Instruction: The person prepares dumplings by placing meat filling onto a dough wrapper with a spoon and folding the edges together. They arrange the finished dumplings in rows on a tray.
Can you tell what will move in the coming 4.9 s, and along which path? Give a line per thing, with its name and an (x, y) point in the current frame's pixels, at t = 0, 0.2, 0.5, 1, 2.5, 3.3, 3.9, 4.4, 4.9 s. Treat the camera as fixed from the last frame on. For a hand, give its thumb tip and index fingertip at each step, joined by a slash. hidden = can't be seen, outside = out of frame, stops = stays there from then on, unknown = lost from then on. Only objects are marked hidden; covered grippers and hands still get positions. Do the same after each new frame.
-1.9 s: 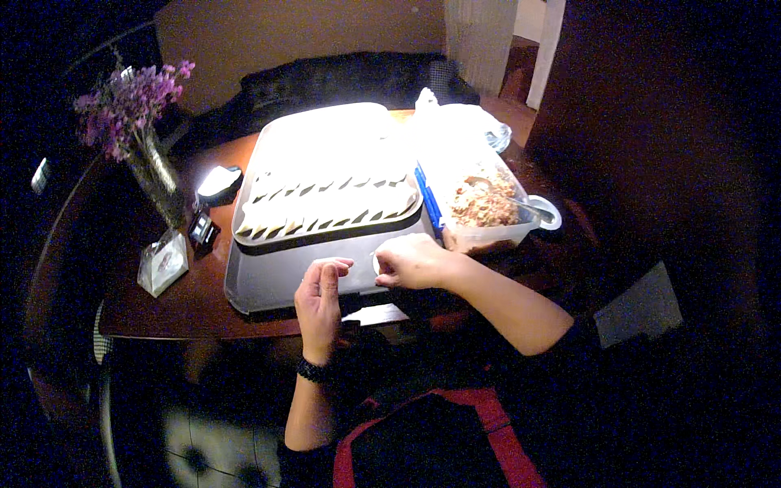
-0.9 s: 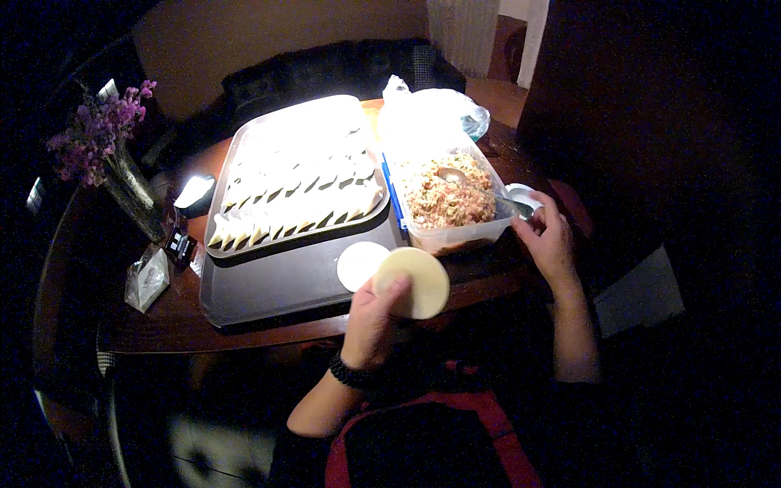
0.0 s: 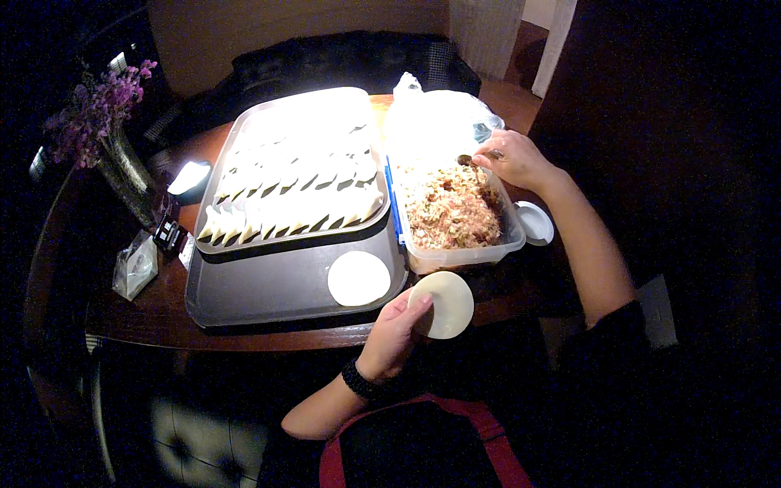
round dough wrapper / dumpling: (441, 305) (441, 306) (438, 304) (438, 303) (431, 301) (411, 294) (404, 296) (414, 250) (416, 257)
metal spoon: (477, 159) (495, 175) (516, 208) (501, 217) (471, 230) (460, 284) (472, 279) (481, 262) (525, 211)
left hand: (432, 295)/(443, 286) (432, 295)/(443, 285) (426, 291)/(442, 282) (426, 293)/(438, 282) (415, 294)/(430, 283) (372, 280)/(408, 267) (363, 285)/(400, 269) (368, 239)/(411, 220) (370, 245)/(408, 229)
right hand: (479, 160)/(481, 155) (499, 177)/(502, 176) (523, 206)/(526, 209) (512, 228)/(511, 220) (477, 226)/(476, 232) (501, 295)/(493, 282) (503, 316)/(498, 304) (505, 295)/(503, 284) (550, 219)/(539, 221)

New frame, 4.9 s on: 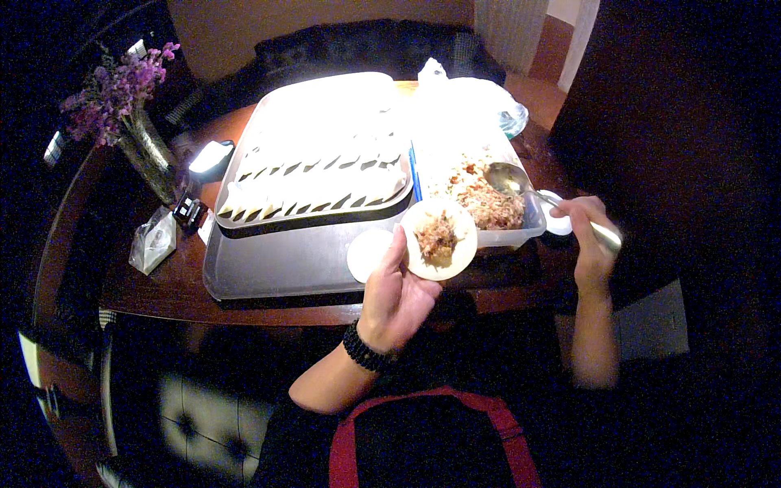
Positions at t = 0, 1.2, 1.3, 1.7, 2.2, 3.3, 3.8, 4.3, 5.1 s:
round dough wrapper / dumpling: (438, 238) (440, 254) (441, 255) (456, 297) (476, 307) (475, 301) (458, 290) (451, 299) (455, 311)
metal spoon: (545, 200) (524, 221) (531, 200) (508, 198) stops
left hand: (393, 224)/(431, 210) (399, 239)/(435, 225) (403, 241)/(437, 228) (430, 272)/(459, 270) (452, 284)/(482, 283) (448, 276)/(477, 265) (430, 272)/(467, 265) (423, 270)/(460, 265) (439, 281)/(463, 280)
right hand: (570, 210)/(559, 212) (566, 220)/(549, 218) (559, 211)/(547, 206) (531, 234)/(547, 196) (578, 279)/(571, 247) (585, 258)/(566, 218) (452, 358)/(450, 319) (492, 324)/(492, 294) (473, 345)/(472, 342)

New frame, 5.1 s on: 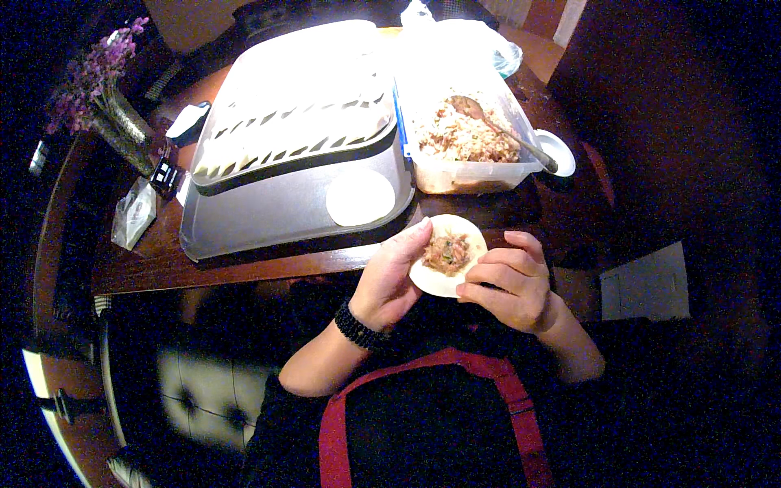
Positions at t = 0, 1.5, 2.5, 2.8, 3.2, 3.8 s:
round dough wrapper / dumpling: (447, 255) (468, 251) (451, 247) (427, 238) stops
left hand: (427, 221)/(456, 220) (435, 260)/(454, 238) (455, 265)/(461, 232) (435, 246)/(433, 210) (443, 242)/(442, 219) (437, 248)/(439, 219)
right hand: (469, 295)/(467, 291) (491, 279)/(466, 204) (471, 242)/(462, 223) (475, 257)/(486, 236) (460, 253)/(478, 260) (454, 279)/(475, 240)

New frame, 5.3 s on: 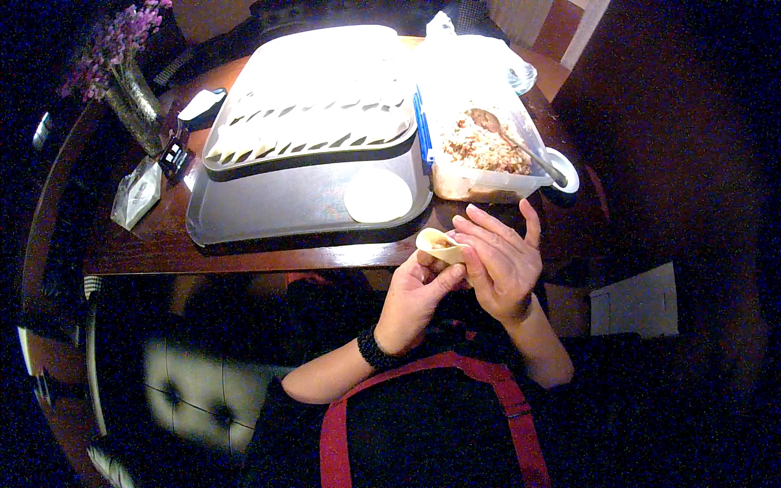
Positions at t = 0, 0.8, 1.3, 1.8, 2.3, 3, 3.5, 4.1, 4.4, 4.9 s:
round dough wrapper / dumpling: (444, 248) (449, 262) (448, 259) (463, 279) (458, 277) (454, 267) (452, 262) (449, 256) (450, 251) (460, 256)
left hand: (459, 269)/(458, 249) (464, 273)/(467, 251) (465, 274)/(464, 248) (466, 284)/(471, 266) (466, 279)/(469, 264) (467, 278)/(467, 263) (462, 280)/(463, 264) (459, 266)/(455, 236) (427, 241)/(460, 234) (447, 252)/(465, 237)
right hand: (461, 255)/(457, 234) (460, 262)/(455, 244) (459, 270)/(463, 244) (456, 275)/(446, 260) (452, 267)/(450, 255) (444, 267)/(442, 261) (439, 276)/(436, 269) (448, 257)/(442, 237) (453, 249)/(445, 230) (464, 238)/(447, 223)

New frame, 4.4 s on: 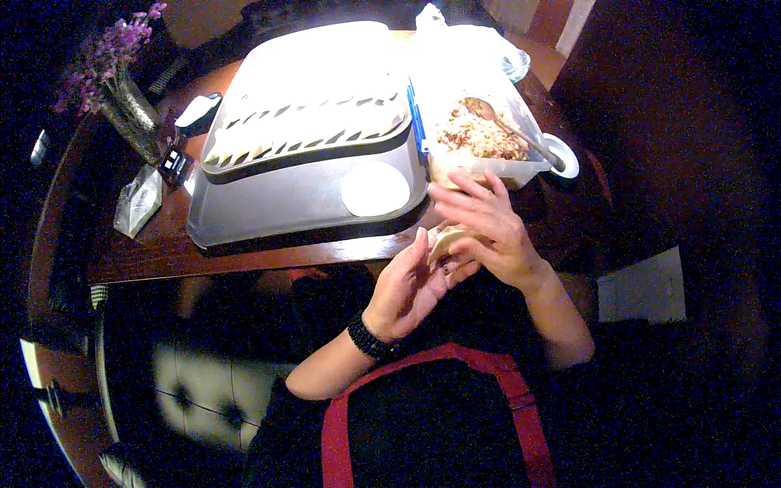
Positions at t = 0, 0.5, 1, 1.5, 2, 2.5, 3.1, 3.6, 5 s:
round dough wrapper / dumpling: (449, 240) (459, 245) (451, 247) (452, 242) (419, 254) (369, 31) (318, 29) (263, 81) hidden
left hand: (425, 232)/(458, 223) (445, 242)/(463, 226) (443, 246)/(459, 222) (429, 243)/(453, 220) (411, 239)/(421, 213) (247, 214)/(238, 196) (271, 230)/(266, 219) (265, 223)/(265, 218) (263, 222)/(264, 218)
right hand: (452, 239)/(443, 219) (461, 226)/(444, 212) (472, 233)/(447, 210) (485, 231)/(453, 193) (425, 258)/(401, 223) (365, 42)/(368, 41) (313, 30)/(324, 30) (259, 83)/(264, 74) (268, 108)/(269, 93)

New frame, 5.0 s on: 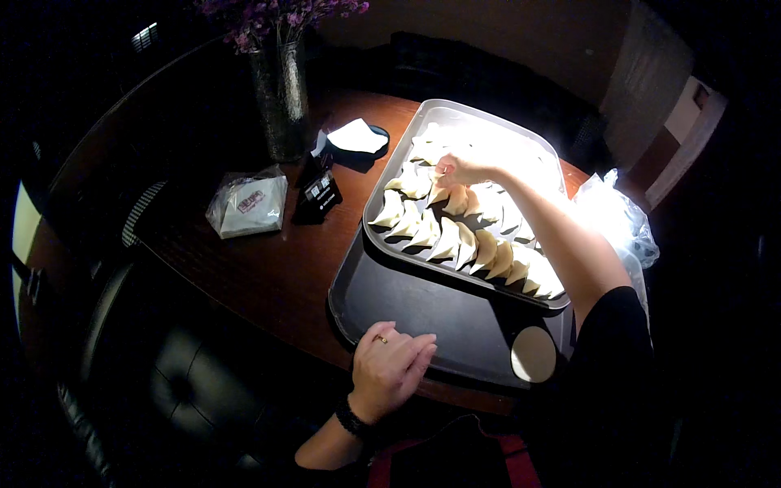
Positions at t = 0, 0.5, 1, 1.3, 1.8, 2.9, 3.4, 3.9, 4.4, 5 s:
left hand: (430, 345)/(432, 341) (432, 345)/(432, 341) (431, 345)/(432, 341) (432, 344)/(433, 340) (429, 345)/(430, 341) (427, 342)/(428, 337) (426, 342)/(428, 340) (427, 341)/(427, 337) (423, 340)/(414, 345) (503, 238)/(497, 220)
right hand: (438, 188)/(440, 168) (405, 198)/(392, 172) (407, 193)/(407, 150) (405, 187)/(406, 153) (417, 192)/(415, 149) (471, 173)/(469, 163) (486, 224)/(481, 189) (475, 209)/(473, 200) (605, 212)/(597, 196) (588, 404)/(588, 406)

